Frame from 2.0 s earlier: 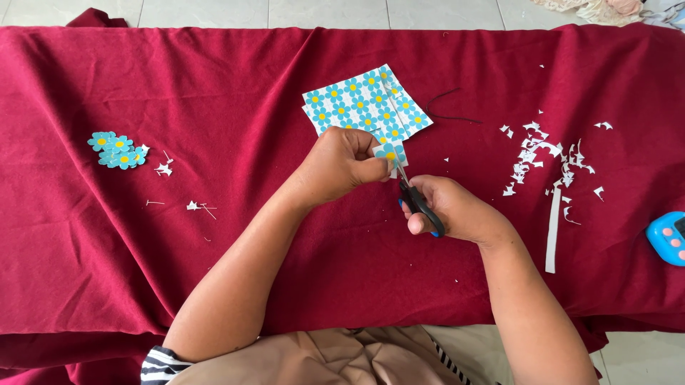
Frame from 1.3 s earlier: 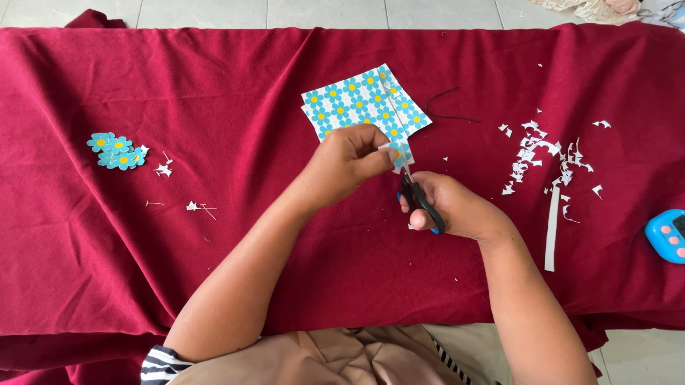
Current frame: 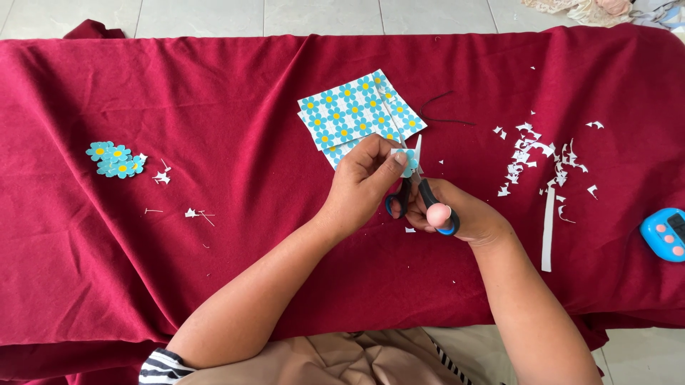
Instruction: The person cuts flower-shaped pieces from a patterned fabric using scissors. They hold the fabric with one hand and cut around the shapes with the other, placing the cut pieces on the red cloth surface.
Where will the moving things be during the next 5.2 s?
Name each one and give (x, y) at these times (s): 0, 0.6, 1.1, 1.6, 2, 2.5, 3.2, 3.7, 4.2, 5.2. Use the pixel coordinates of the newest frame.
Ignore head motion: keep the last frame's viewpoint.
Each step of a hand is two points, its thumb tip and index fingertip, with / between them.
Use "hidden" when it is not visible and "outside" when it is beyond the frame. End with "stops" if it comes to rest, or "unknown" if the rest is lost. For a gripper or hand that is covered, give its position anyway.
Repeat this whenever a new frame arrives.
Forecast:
small blue flower cutout: (405, 161) (405, 162) (403, 161) (402, 159) (400, 157) (398, 157) (392, 159) (392, 158) (392, 158) (384, 161)
left hand: (396, 155)/(395, 167) (401, 160)/(398, 174) (399, 160)/(399, 173) (396, 156)/(397, 171) (394, 156)/(395, 170) (387, 153)/(387, 166) (390, 155)/(391, 160) (389, 156)/(390, 160) (389, 154)/(390, 158) (382, 163)/(381, 164)
right hand: (439, 224)/(431, 218) (433, 219)/(428, 210) (430, 219)/(426, 212) (406, 200)/(411, 198) (400, 197)/(409, 195) (400, 201)/(403, 198) (394, 212)/(398, 204) (392, 208)/(407, 203) (397, 215)/(415, 208) (393, 220)/(403, 206)

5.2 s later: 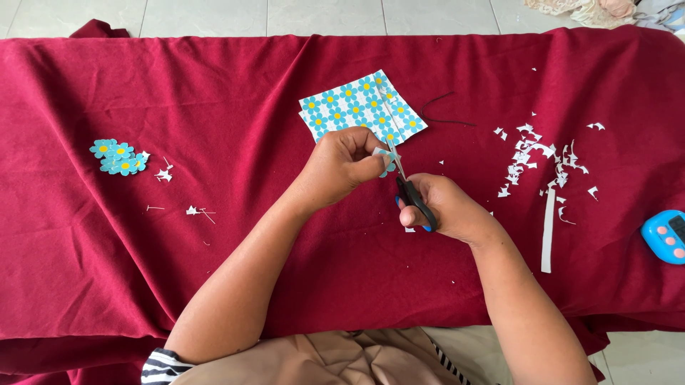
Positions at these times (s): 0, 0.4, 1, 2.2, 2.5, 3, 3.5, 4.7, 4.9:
black and blue scissors: (406, 187) (430, 156) (387, 118) (424, 157) (505, 115) (434, 119) (387, 170) stops
small blue flower cutout: (384, 160) (376, 148) (343, 132) (382, 142) (380, 147) (387, 143) (367, 129) (376, 138) (376, 137)
left hand: (382, 162)/(382, 164) (378, 146)/(380, 148) (346, 133)/(345, 136) (384, 148)/(382, 148) (381, 147)/(379, 124) (382, 148)/(383, 155) (368, 133)/(373, 147) (369, 146)/(373, 153) (369, 145)/(373, 153)
right hand: (393, 220)/(403, 206) (404, 167)/(420, 176) (379, 133)/(406, 112) (398, 182)/(446, 149) (485, 140)/(527, 118) (395, 151)/(408, 122) (368, 197)/(378, 193) (366, 192)/(396, 189) (365, 192)/(397, 190)

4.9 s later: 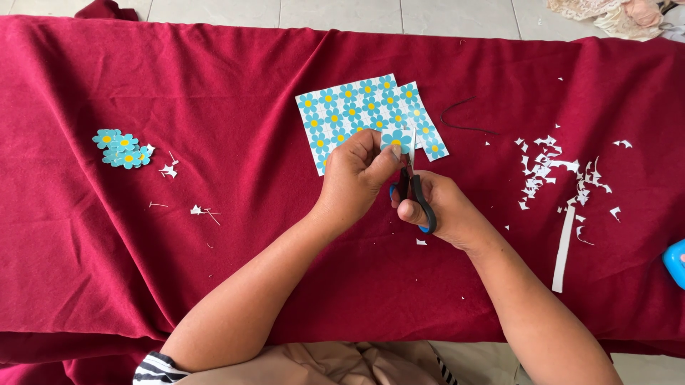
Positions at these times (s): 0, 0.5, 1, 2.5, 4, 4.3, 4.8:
black and blue scissors: (410, 180) (411, 186) (407, 196) (425, 185) (418, 185) stops
small blue flower cutout: (397, 142) (396, 147) (389, 156) (417, 159) (411, 163) (409, 163) (405, 160)
left hand: (390, 150)/(393, 158) (388, 153)/(387, 164) (379, 164)/(376, 174) (411, 160)/(412, 171) (412, 156)/(406, 158) (410, 155)/(404, 159) (403, 155)/(401, 157)
right hand: (385, 201)/(417, 199) (389, 217)/(409, 209) (391, 234)/(402, 216) (432, 222)/(428, 208) (403, 214)/(411, 202) (395, 217)/(410, 206) (399, 205)/(414, 202)

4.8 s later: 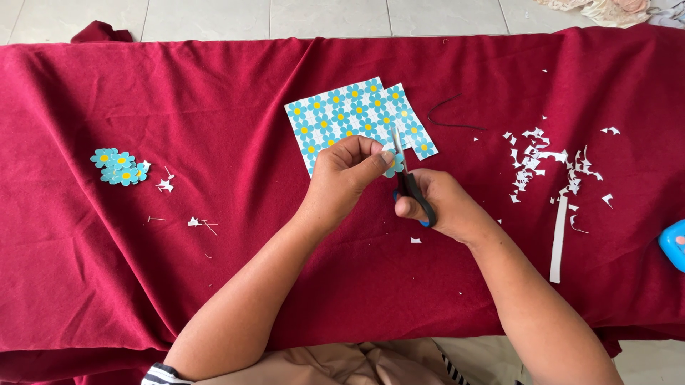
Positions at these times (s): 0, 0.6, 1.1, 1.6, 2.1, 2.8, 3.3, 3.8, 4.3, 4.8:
black and blue scissors: (407, 180) (461, 149) (455, 150) (400, 180) (401, 181) (403, 180) (403, 179) (403, 181) (403, 187) (402, 180)
small blue flower cutout: (392, 160) (401, 170) (395, 154) (386, 151) (386, 152) (386, 152) (386, 152) (385, 153) (382, 155) (386, 145)
left hand: (390, 155)/(388, 158) (392, 167)/(400, 145) (395, 160)/(393, 165) (391, 159)/(386, 163) (389, 159)/(386, 165) (393, 159)/(388, 165) (395, 161)/(390, 167) (391, 161)/(385, 166) (384, 168)/(380, 169) (391, 158)/(387, 163)
right hand: (389, 204)/(405, 201) (413, 169)/(434, 148) (408, 174)/(425, 155) (374, 208)/(394, 201) (377, 209)/(392, 198) (376, 209)/(398, 199) (374, 207)/(401, 200) (377, 210)/(410, 205) (379, 223)/(408, 212) (378, 207)/(403, 205)

